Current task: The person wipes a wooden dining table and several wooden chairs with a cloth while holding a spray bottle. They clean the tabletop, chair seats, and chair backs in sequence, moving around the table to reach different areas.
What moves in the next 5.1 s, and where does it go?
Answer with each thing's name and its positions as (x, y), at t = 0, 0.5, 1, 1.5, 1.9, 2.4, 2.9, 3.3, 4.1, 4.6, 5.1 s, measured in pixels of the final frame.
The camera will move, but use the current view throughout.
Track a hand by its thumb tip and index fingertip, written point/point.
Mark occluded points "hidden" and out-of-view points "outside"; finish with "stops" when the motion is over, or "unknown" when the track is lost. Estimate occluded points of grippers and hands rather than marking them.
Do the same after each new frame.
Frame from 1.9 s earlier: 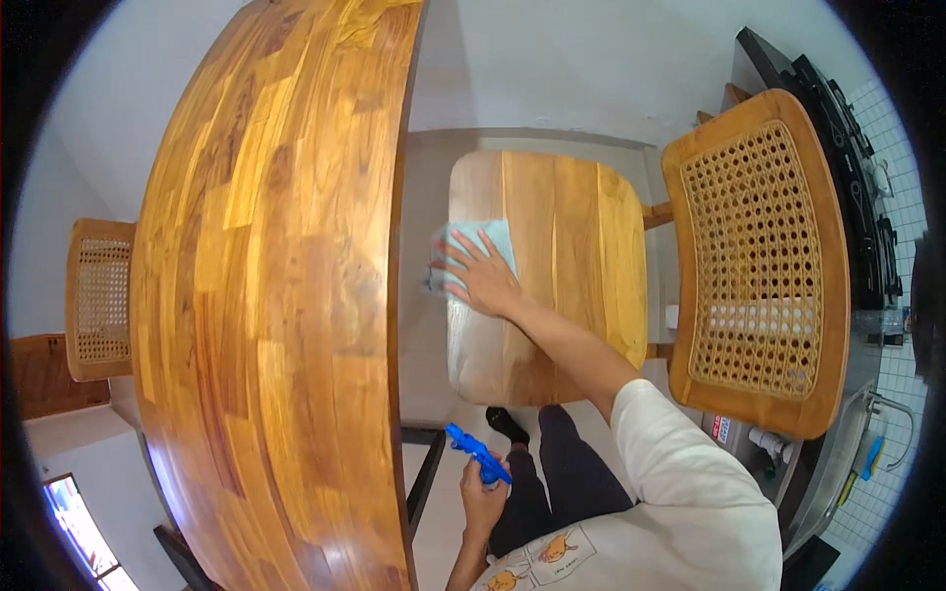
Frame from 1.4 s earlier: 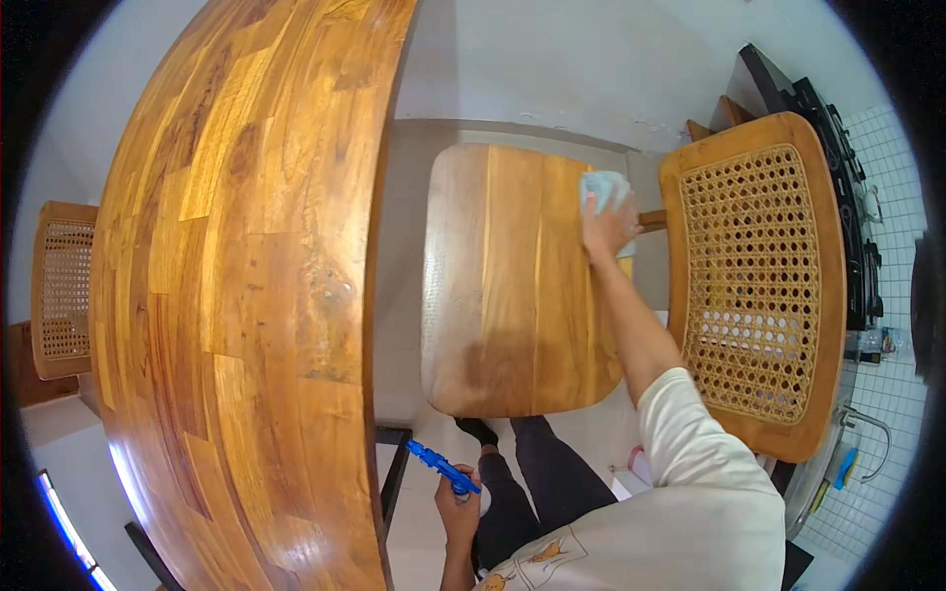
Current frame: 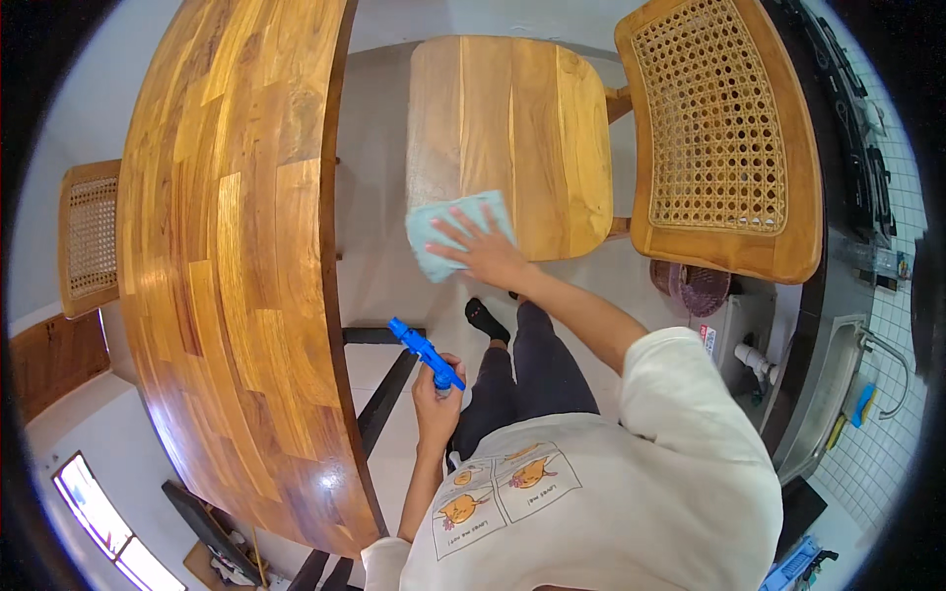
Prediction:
light blue cleaning cloth: (458, 233) (589, 293) (776, 106) (715, 10) (671, 9) (637, 51) (659, 125) (772, 196) (738, 20) (791, 99) (691, 208)
spray bottle with blue trigger head: (442, 377) (448, 351) (526, 266) (573, 250) (511, 308) (481, 338) (482, 336) (491, 270) (546, 221) (621, 215) (722, 227)
left hand: (461, 368)/(454, 365) (466, 338)/(460, 333) (547, 253)/(539, 248) (589, 237)/(581, 233) (521, 288)/(517, 287) (486, 319)/(481, 319) (491, 316)/(485, 314) (513, 252)/(502, 245) (573, 214)/(563, 207) (649, 194)/(637, 185) (731, 221)/(728, 198)
right hand: (467, 272)/(430, 245) (596, 312)/(594, 289) (772, 127)/(759, 93) (726, 42)/(706, 13) (665, 40)/(648, 19) (634, 92)/(616, 67) (652, 167)/(634, 142) (767, 269)/(742, 220) (719, 12)/outside (805, 108)/(784, 70) (688, 207)/(700, 192)

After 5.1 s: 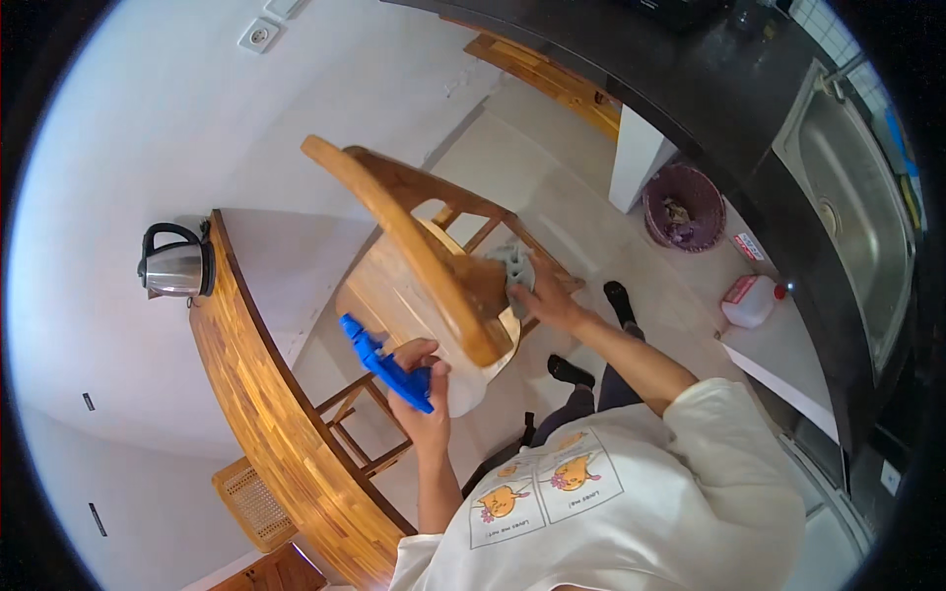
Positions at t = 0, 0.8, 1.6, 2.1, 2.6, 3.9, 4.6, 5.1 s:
light blue cleaning cloth: (519, 276) (430, 193) (485, 225) (476, 221) (487, 269) (520, 272) (453, 370) (533, 330)
spray bottle with blue trigger head: (427, 383) (451, 445) (503, 466) (560, 397) (572, 374) (578, 375) (572, 376) (582, 375)
left hand: (443, 359)/(429, 347) (469, 425)/(457, 426) (508, 456)/(501, 443) (576, 390)/(572, 381) (579, 367)/(576, 362) (587, 370)/(583, 364) (582, 371)/(575, 366) (592, 370)/(588, 364)
right hand: (510, 285)/(520, 249) (425, 182)/(433, 191) (486, 240)/(487, 248) (481, 242)/(471, 247) (486, 286)/(490, 254) (524, 283)/(505, 294) (464, 365)/(447, 376) (544, 331)/(530, 339)

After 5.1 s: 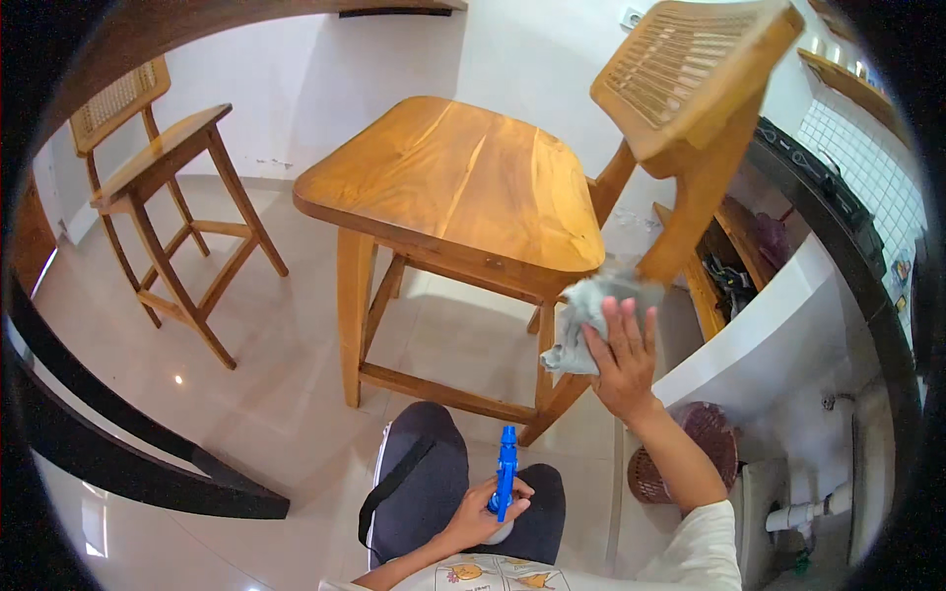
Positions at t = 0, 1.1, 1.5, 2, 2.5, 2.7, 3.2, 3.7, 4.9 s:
light blue cleaning cloth: (594, 318) (501, 152) (409, 223) (524, 199) (483, 176) (376, 181) (461, 182) (491, 232) (359, 274)
spray bottle with blue trigger head: (503, 499) (513, 501) (467, 483) (454, 465) (432, 459) (434, 456) (436, 460) (445, 468) (390, 490)
left hand: (528, 504)/(527, 492) (537, 503)/(538, 489) (493, 486)/(495, 475) (480, 469)/(482, 458) (453, 457)/(454, 450) (455, 454)/(458, 449) (457, 460)/(461, 455) (468, 467)/(473, 459) (403, 485)/(408, 474)
right hand: (592, 345)/(580, 321) (533, 123)/(514, 125) (389, 231)/(376, 193) (496, 200)/(502, 178) (448, 176)/(454, 158) (339, 201)/(337, 178) (426, 188)/(423, 166) (481, 282)/(472, 217) (340, 279)/(322, 262)

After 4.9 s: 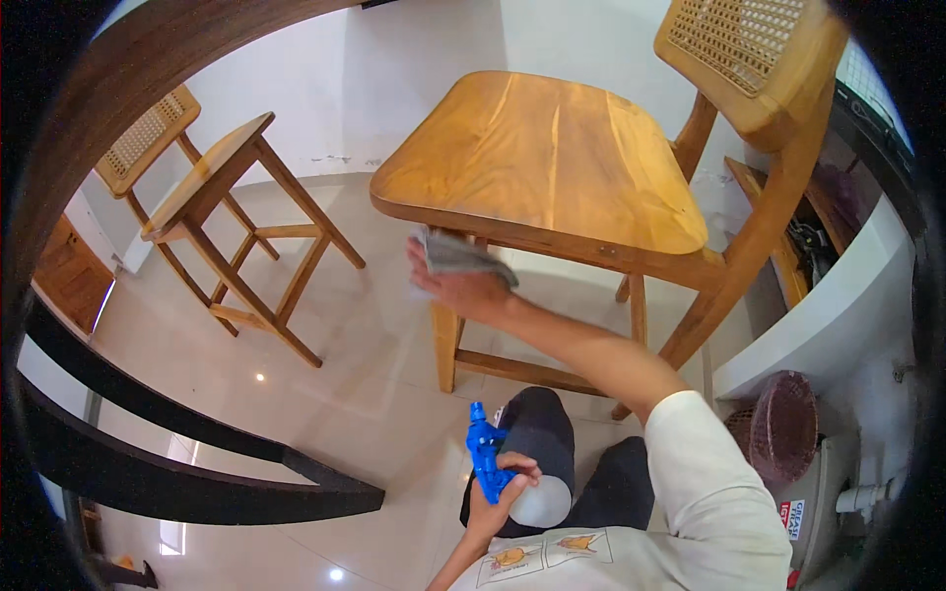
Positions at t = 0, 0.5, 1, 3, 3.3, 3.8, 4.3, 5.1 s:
light blue cleaning cloth: (461, 260) (434, 292) (537, 208) (787, 201) (726, 258) (696, 283) (660, 277) (737, 245)
spray bottle with blue trigger head: (511, 482) (501, 493) (530, 485) (573, 486) (577, 484) (561, 490) (569, 492) (581, 494)
left hand: (526, 477)/(529, 465) (508, 492)/(514, 477) (547, 489)/(551, 472) (587, 481)/(589, 469) (593, 477)/(595, 468) (578, 487)/(583, 476) (586, 491)/(587, 480) (595, 492)/(591, 481)
right hand: (442, 268)/(420, 253) (404, 339)/(367, 336) (542, 254)/(539, 187) (765, 210)/(794, 191) (685, 268)/(705, 233) (646, 303)/(652, 274) (628, 306)/(616, 281) (725, 261)/(754, 225)

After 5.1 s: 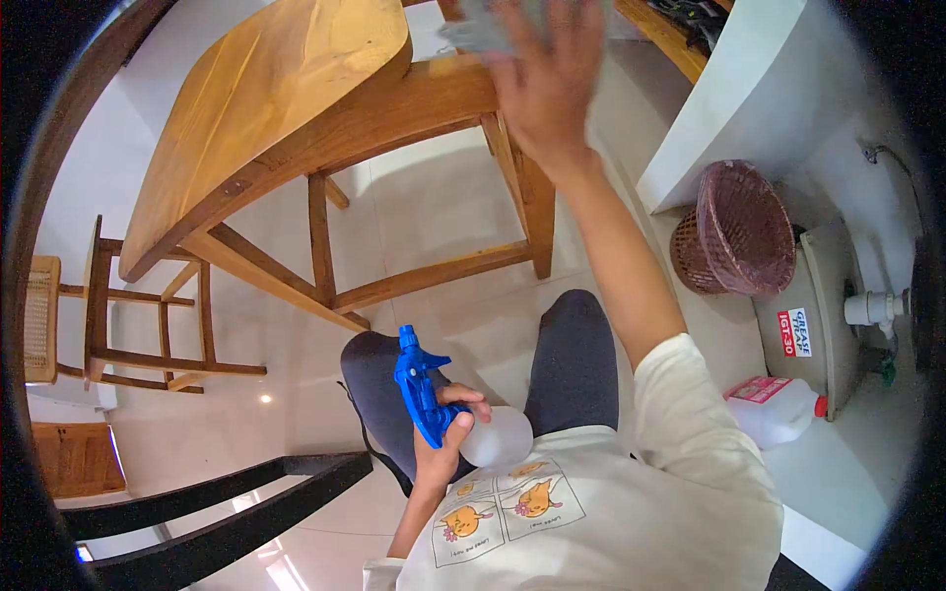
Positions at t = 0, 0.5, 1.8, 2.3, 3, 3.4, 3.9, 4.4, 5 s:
light blue cleaning cloth: (495, 25) (549, 218) (583, 187) hidden (533, 118) (515, 102) (509, 108) (531, 88) (587, 119)
spray bottle with blue trigger head: (461, 421) (447, 416) (445, 391) (425, 390) (475, 402) (516, 397) (510, 397) (487, 403) (158, 393)
left hand: (471, 417)/(475, 398) (459, 411)/(464, 392) (447, 371)/(457, 361) (461, 384)/(472, 365) (483, 398)/(486, 379) (512, 391)/(508, 377) (504, 388)/(503, 377) (495, 390)/(501, 385) (227, 531)/(396, 230)
right hand: (503, 56)/outside (545, 238)/(562, 203) (602, 209)/(608, 174) unknown

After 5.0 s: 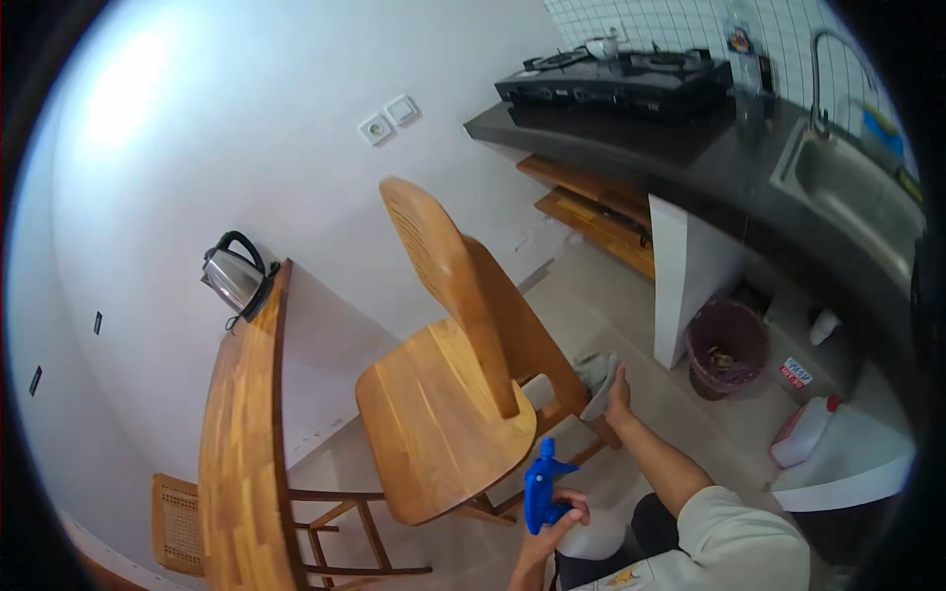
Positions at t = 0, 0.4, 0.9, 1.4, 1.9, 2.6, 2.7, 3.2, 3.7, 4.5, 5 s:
light blue cleaning cloth: (597, 381) (559, 220) (389, 210) (409, 215) (357, 285) (445, 412) (435, 390) (401, 354) (385, 386) (434, 372) (418, 388)
spray bottle with blue trigger head: (566, 514) (372, 464) (415, 363) (410, 371) (257, 413) (280, 412) stops
left hand: (580, 512)/(579, 498) (383, 425)/(387, 417) (434, 347)/(421, 322) (434, 365)/(436, 341) (257, 393)/(271, 391) (271, 405)/(292, 412) (271, 403)/(292, 410) (277, 405)/(293, 410) (273, 402)/(292, 409) (279, 406)/(294, 414) (283, 408)/(295, 414)
right hand: (624, 364)/(603, 369) (616, 187)/(571, 189) (379, 231)/(378, 226) (415, 238)/(408, 232) (361, 278)/(375, 275) (441, 446)/(428, 419) (429, 423)/(421, 399) (396, 341)/(403, 350) (377, 406)/(370, 383) (420, 392)/(413, 370) (407, 415)/(393, 397)

